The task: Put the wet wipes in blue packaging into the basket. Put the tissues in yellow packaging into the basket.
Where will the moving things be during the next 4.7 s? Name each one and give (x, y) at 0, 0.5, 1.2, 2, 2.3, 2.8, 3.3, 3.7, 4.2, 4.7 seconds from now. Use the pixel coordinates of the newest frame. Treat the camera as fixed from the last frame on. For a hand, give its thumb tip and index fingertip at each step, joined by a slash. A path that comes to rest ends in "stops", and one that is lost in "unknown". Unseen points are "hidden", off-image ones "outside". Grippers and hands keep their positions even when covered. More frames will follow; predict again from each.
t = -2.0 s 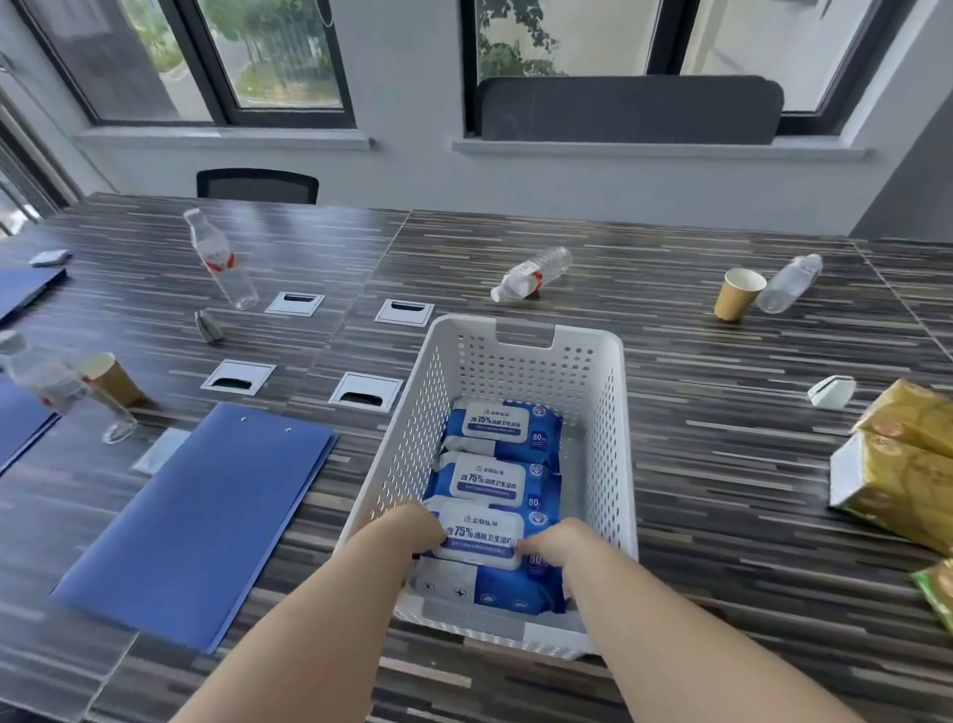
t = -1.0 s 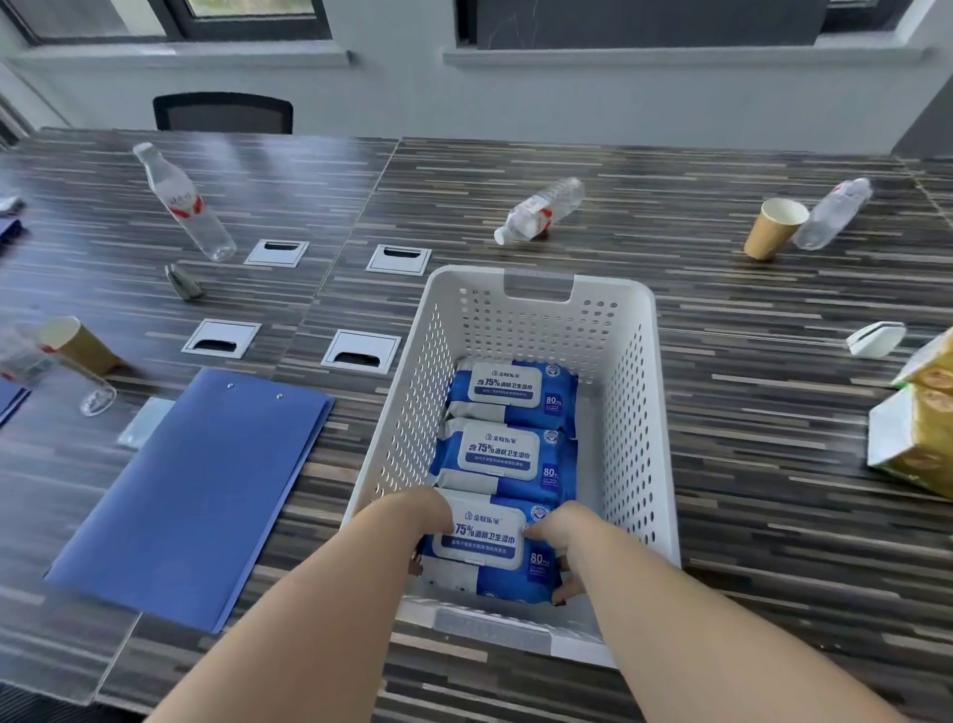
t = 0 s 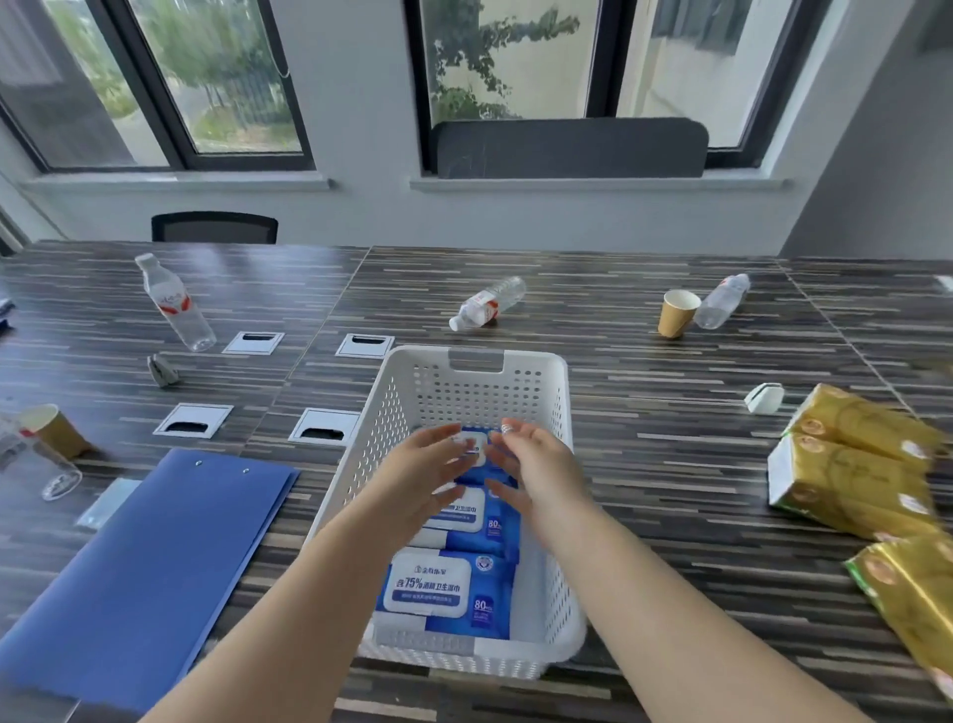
yellow tissue pack: (916, 599) (916, 599) (848, 615) (802, 636) (818, 639) (742, 553) (661, 492) (597, 467) (569, 474) (566, 445)
left hand: (470, 444)/(471, 426) (719, 442)/(713, 425) (942, 545)/(906, 531) (940, 570)/(857, 556) (922, 555)/(916, 551) (893, 496)/(844, 486) (777, 468)/(683, 441) (648, 476)/(608, 435) (568, 456)/(552, 432) (587, 464)/(564, 433)
right hand: (502, 429)/(497, 420) (782, 445)/(770, 427) outside outside outside outside/(952, 478) (911, 455)/(867, 418) (817, 434)/(784, 420) (689, 421)/(689, 417) (680, 433)/(660, 390)

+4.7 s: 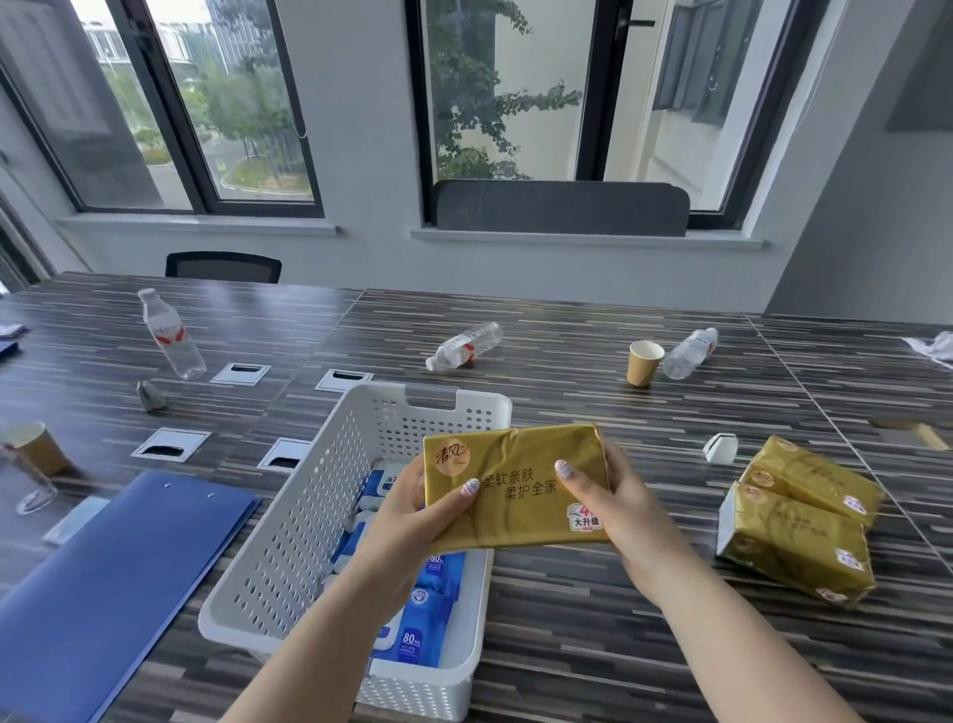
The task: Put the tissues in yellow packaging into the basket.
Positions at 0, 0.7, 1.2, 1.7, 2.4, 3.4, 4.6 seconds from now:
yellow tissue pack: (517, 486) (513, 495) (518, 463) (475, 440) (404, 470) (413, 466) (394, 460)
left hand: (480, 494)/(473, 466) (467, 463)/(471, 458) (477, 474)/(480, 460) (422, 447)/(435, 450) (364, 453)/(370, 476) (375, 450)/(376, 470) (602, 491)/(597, 481)
right hand: (557, 467)/(562, 430) (554, 443)/(559, 426) (563, 422)/(560, 416) (511, 448)/(522, 409) (421, 469)/(429, 464) (429, 466)/(436, 467) (675, 503)/(673, 493)

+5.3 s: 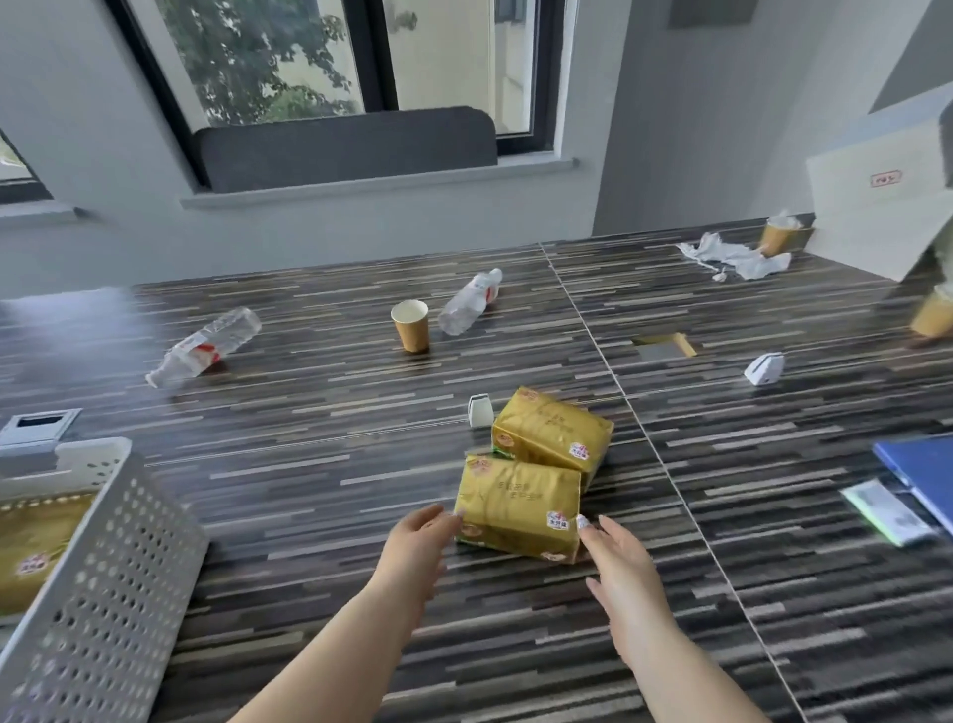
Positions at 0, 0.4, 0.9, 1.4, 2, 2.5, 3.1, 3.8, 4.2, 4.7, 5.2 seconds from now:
yellow tissue pack: (518, 507) (520, 512) (511, 498) (445, 519) (343, 554) (154, 544) outside (80, 616) (97, 616) (52, 627) outside
left hand: (465, 506)/(451, 501) (482, 482)/(446, 480) (465, 454)/(457, 488) (392, 500)/(403, 515) (210, 560)/(273, 562) outside outside outside outside outside outside
right hand: (578, 522)/(595, 513) (556, 489)/(572, 498) (535, 470)/(543, 473) (480, 477)/(483, 470) (363, 505)/(365, 499) (20, 595)/(97, 516) outside outside/(11, 633) outside/(38, 617) outside outside/(20, 518)

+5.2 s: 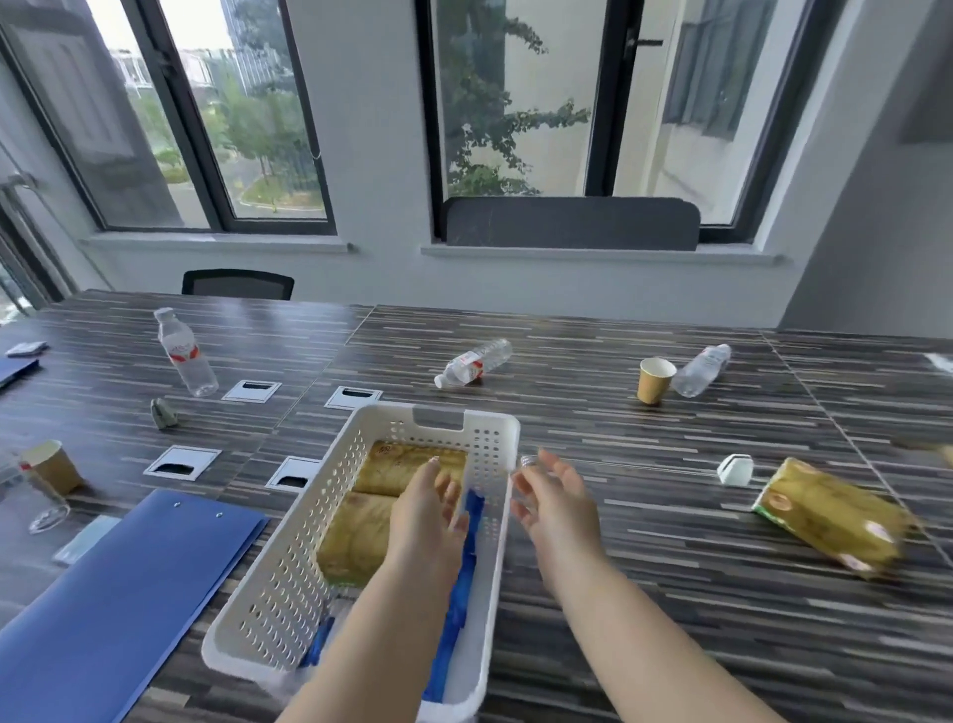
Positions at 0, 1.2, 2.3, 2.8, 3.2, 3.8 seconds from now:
yellow tissue pack: (832, 516) (832, 516) (803, 538) (705, 503) (550, 491) (435, 519)
left hand: (447, 467)/(455, 470) (804, 477)/(802, 485) (812, 484)/(779, 510) (729, 465)/(649, 468) (523, 462)/(526, 475) (377, 512)/(380, 495)
right hand: (520, 468)/(531, 451) outside/(951, 540) (902, 522)/(891, 517) (806, 485)/(813, 468) (608, 463)/(606, 449) (501, 458)/(506, 449)

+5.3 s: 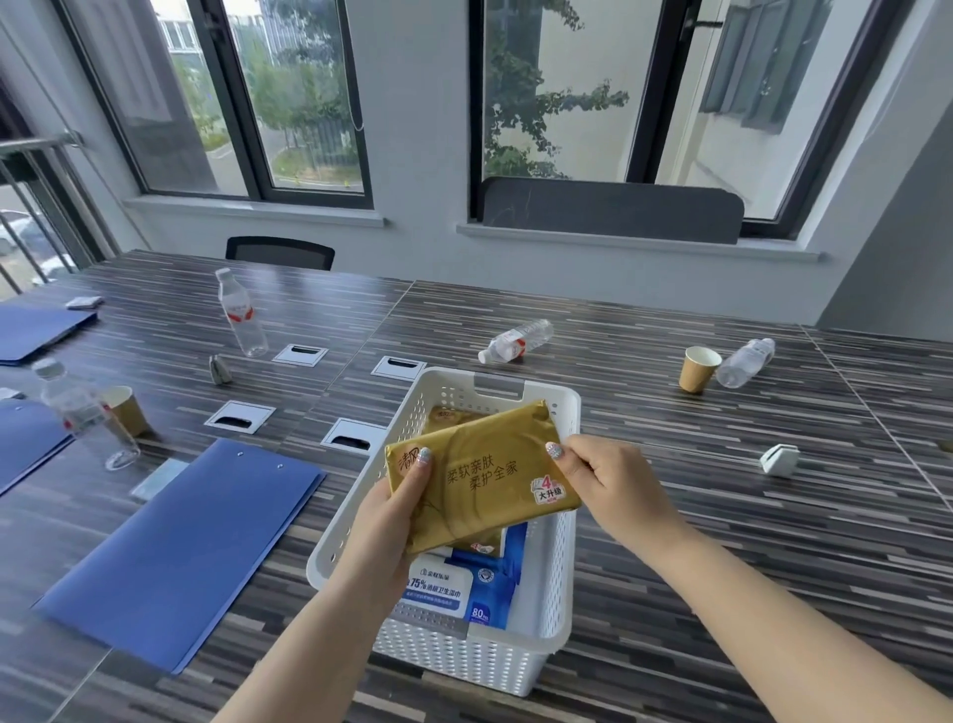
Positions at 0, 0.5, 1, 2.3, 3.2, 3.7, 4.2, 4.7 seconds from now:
yellow tissue pack: (481, 476) (484, 498) (445, 562) (425, 565) (593, 493) stops
white perforated plastic basket: (459, 525) (459, 525) (459, 525) (459, 525) (471, 517) (505, 490) (515, 481) (529, 467)
left hand: (430, 458)/(448, 457) (444, 484)/(452, 491) (419, 528)/(391, 539) (410, 505)/(412, 472) (301, 549)/(339, 549) (409, 568)/(418, 546) (570, 547)/(551, 527) (494, 494)/(478, 475)
right hand: (549, 448)/(577, 481) (523, 464)/(526, 467) (493, 534)/(481, 547) (460, 543)/(466, 553) (385, 595)/(366, 577) (521, 573)/(498, 561) (583, 568)/(555, 545) (657, 522)/(633, 510)

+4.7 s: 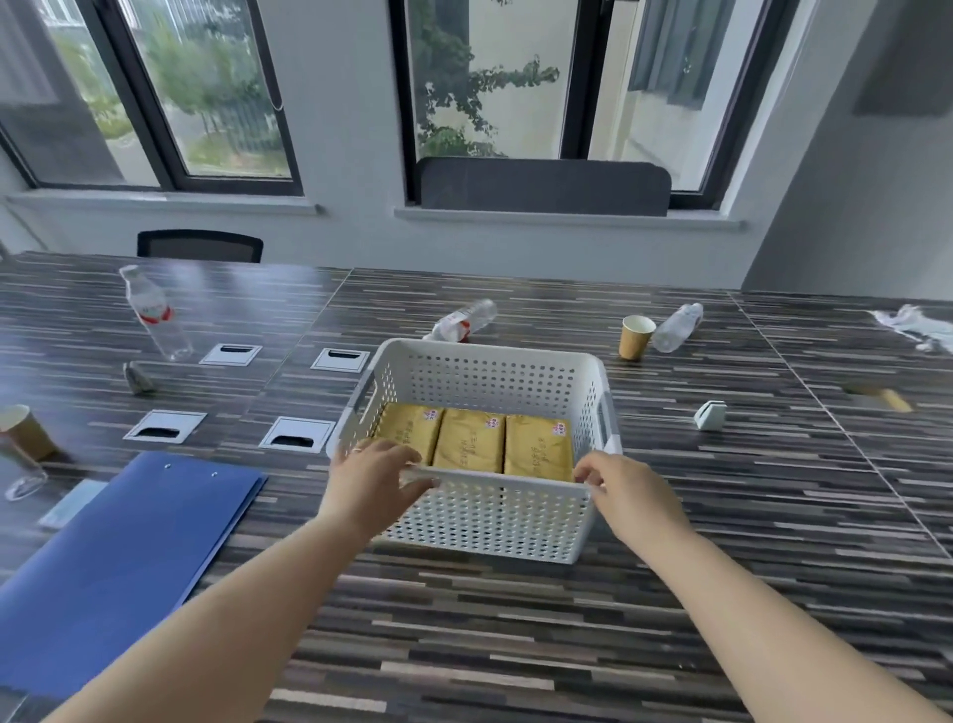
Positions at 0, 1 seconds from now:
white perforated plastic basket: (476, 447) (452, 408)
left hand: (437, 477)/(422, 460) (383, 429)/(368, 436)
right hand: (596, 486)/(574, 477) (530, 437)/(513, 440)

